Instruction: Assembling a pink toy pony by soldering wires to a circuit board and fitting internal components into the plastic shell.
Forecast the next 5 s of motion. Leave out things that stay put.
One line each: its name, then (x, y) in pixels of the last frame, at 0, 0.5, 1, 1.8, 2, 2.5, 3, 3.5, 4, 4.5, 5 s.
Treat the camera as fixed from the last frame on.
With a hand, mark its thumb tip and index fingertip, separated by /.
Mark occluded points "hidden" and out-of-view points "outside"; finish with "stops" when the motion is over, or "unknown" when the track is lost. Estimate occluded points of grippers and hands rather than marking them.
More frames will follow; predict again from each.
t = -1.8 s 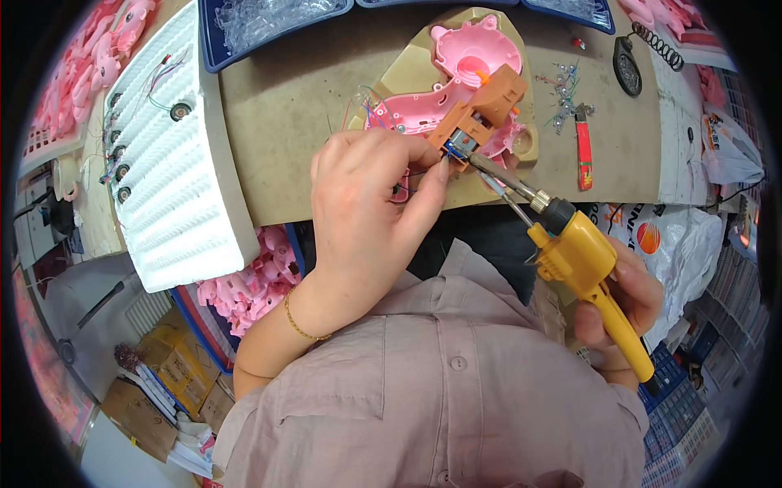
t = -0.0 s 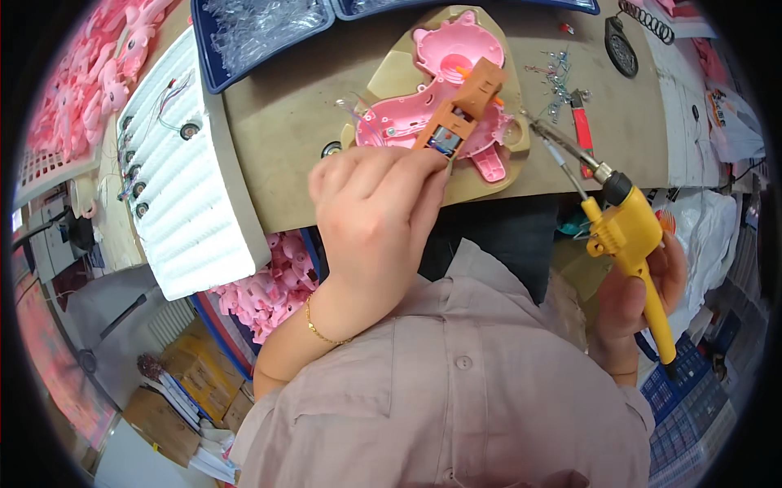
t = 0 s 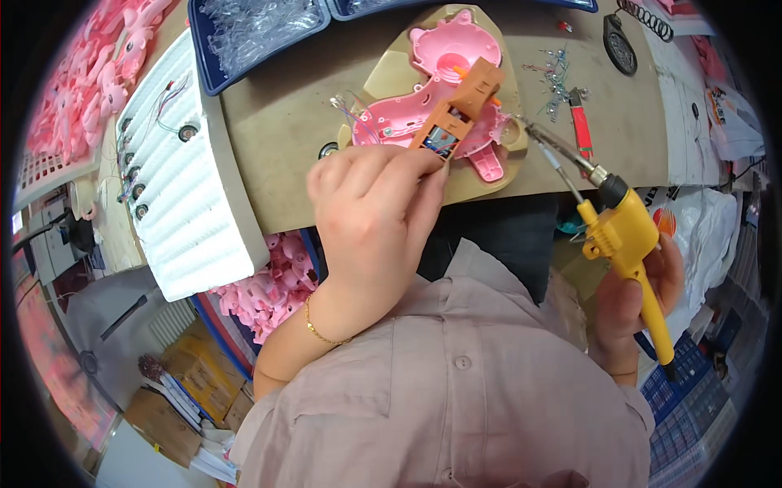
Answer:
yellow soldering gun: (621, 231) (572, 248) (551, 257) (657, 203) (667, 208) (658, 187) (603, 203) (575, 213) (576, 217) (684, 174) (689, 73)
orange-brown gearbox module: (458, 111) (459, 112) (461, 110) (466, 107) (473, 104) (426, 123) (420, 114) (421, 110) (424, 110) (422, 124) (433, 103)
right hand: (631, 307)/(658, 232) (585, 312)/(612, 230) (580, 299)/(557, 241) (667, 250)/(684, 208) (674, 248)/(688, 212) (672, 227)/(679, 190) (604, 279)/(644, 214) (576, 278)/(594, 216) (571, 295)/(613, 250) (674, 224)/(692, 187) (675, 96)/(674, 89)

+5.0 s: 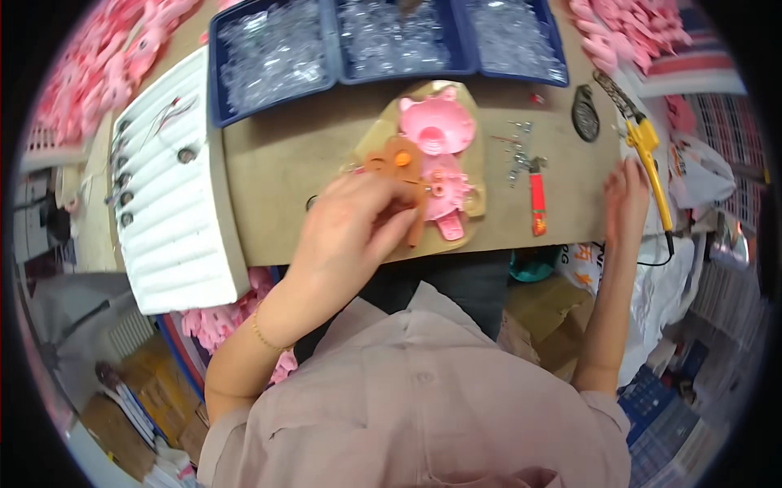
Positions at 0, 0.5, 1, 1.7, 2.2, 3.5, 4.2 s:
orange-brown gearbox module: (401, 177) (384, 188) (448, 213) (433, 220) (422, 226) (422, 226) (417, 205)
small round speaker with wire harness: (313, 203) (316, 211) (333, 134) (333, 134) (333, 134) hidden hidden
left hand: (410, 217)/(402, 205) (322, 229)/(314, 224) (355, 231)/(356, 206) (337, 240)/(330, 223) (342, 252)/(353, 213) (343, 245)/(338, 206) (392, 165)/(379, 154)
right hand: (627, 159)/(628, 151) (401, 151)/(395, 135) (481, 196)/(476, 176) (375, 211)/(375, 201) (369, 195)/(341, 173) (363, 212)/(355, 183) (440, 176)/(444, 165)

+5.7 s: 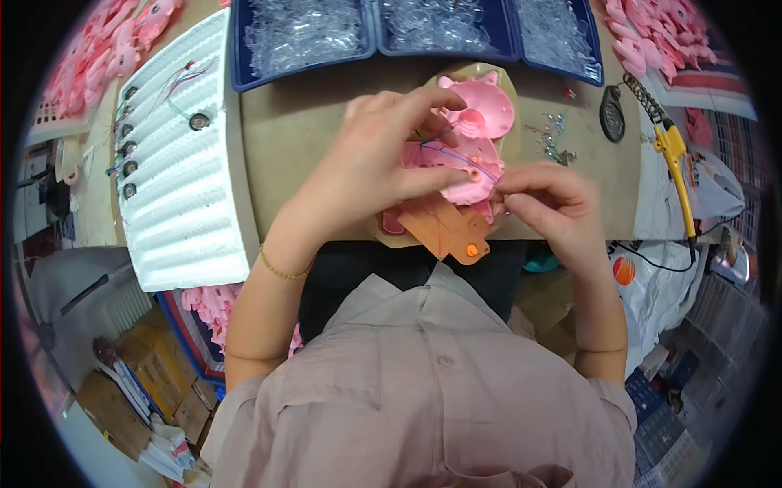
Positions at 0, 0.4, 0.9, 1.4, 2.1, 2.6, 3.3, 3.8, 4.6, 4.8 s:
orange-brown gearbox module: (445, 227) (445, 227) (445, 227) (445, 227) (441, 183) (437, 176) (458, 169) (471, 169) stops
small round speaker with wire harness: hidden (388, 89) (385, 103) (408, 93) (393, 100) (383, 106) (383, 106) (400, 99) (471, 117) (468, 124)
left hand: (439, 144)/(449, 103) (425, 138)/(422, 116) (427, 140)/(425, 129) (437, 133)/(434, 114) (392, 115)/(400, 108) (378, 223)/(393, 191) (431, 194)/(439, 164) (412, 154)/(410, 136) (416, 149)/(412, 140) (415, 144)/(410, 137)
right hand: (508, 203)/(498, 187) (466, 164)/(464, 154) (444, 172)/(443, 159) (448, 164)/(443, 151) (479, 209)/(451, 152) (478, 203)/(440, 145) (485, 169)/(484, 122) (467, 145)/(455, 130) (471, 132)/(471, 106) (479, 126)/(474, 106)

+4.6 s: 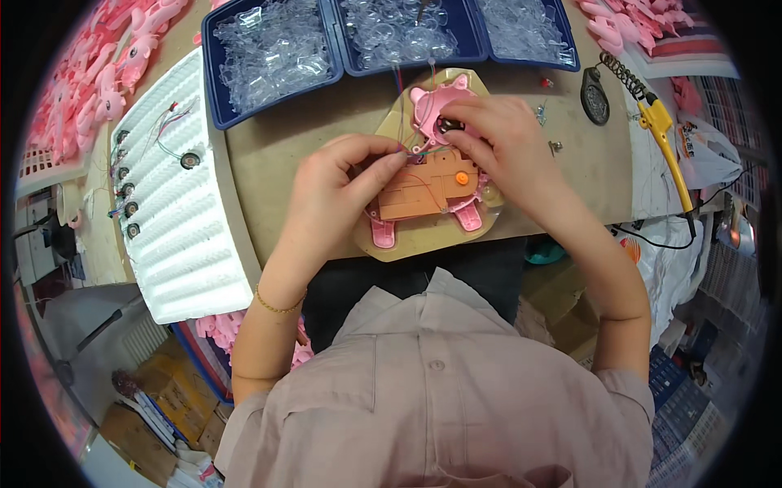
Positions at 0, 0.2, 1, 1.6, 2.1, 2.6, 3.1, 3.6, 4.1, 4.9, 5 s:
left hand: (397, 165)/(394, 156) (396, 160)/(392, 153) (405, 165)/(401, 153) (425, 218)/(429, 181) (446, 216)/(452, 157) (453, 202)/(456, 148) (442, 202)/(451, 169) (443, 201)/(450, 173) (421, 213)/(427, 192) (425, 243)/(448, 207) (425, 243)/(448, 207)
right hand: (451, 140)/(448, 114) (458, 133)/(451, 114) (433, 215)/(431, 201) (489, 254)/(482, 236) (481, 168)/(475, 144) (499, 181)/(487, 166) (452, 277)/(441, 262) (482, 256)/(475, 243) (511, 195)/(512, 183) (490, 184)/(485, 172) (490, 182)/(484, 170)

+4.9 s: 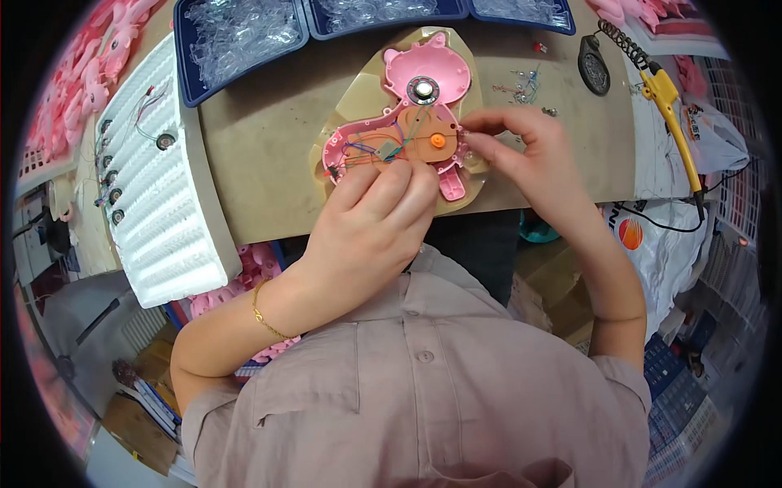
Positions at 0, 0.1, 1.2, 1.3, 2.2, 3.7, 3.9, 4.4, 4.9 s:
pink pony shell half with blue lever: hidden hidden hidden hidden (106, 56) (355, 125) (353, 131) (358, 136) (439, 128)
small clear plastic piece: hidden hidden hidden hidden (520, 64) (367, 166) (364, 168) (368, 161) hidden
left hand: (401, 213)/(425, 174) (401, 213)/(425, 173) (415, 235)/(438, 190) (403, 237)/(436, 182) (107, 50)/(122, 29) (369, 180)/(349, 146) (370, 186)/(353, 155) (372, 185)/(348, 155) (347, 157)/(384, 101)
right hand: (473, 148)/(467, 135) (473, 146)/(466, 133) outside (405, 0)/outside (515, 74)/(506, 42) (394, 176)/(386, 157) (386, 177)/(384, 157) (391, 177)/(393, 162) (499, 89)/(460, 36)

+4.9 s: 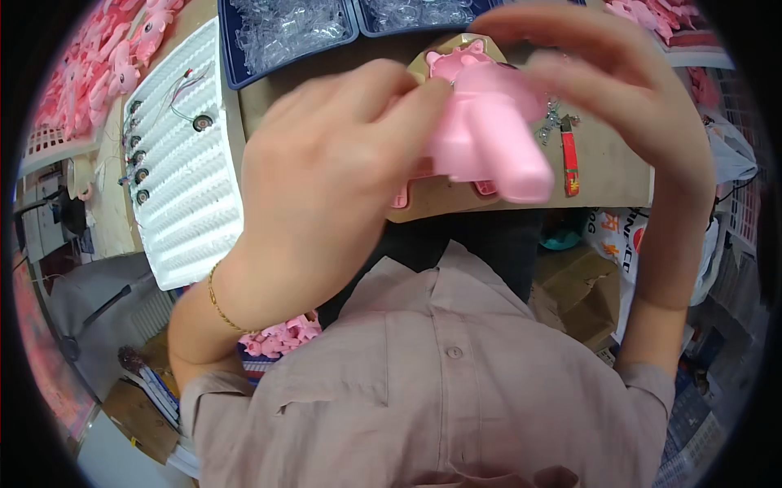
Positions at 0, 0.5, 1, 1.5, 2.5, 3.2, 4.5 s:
pink pony shell half with blue lever: (479, 122) (478, 107) (481, 110) (466, 97) (430, 131) (460, 124) (457, 110)
left hand: (394, 145)/(431, 95) (425, 166)/(428, 131) (437, 208)/(457, 162) (430, 193)/(429, 161) (376, 200)/(369, 164) (432, 183)/(469, 101) (433, 173)/(451, 115)
right hand: (533, 89)/(497, 42) (478, 124)/(445, 94) (476, 124)/(447, 94) (454, 106)/(450, 91) (475, 174)/(406, 111) (514, 165)/(507, 185) (439, 44)/(444, 46)

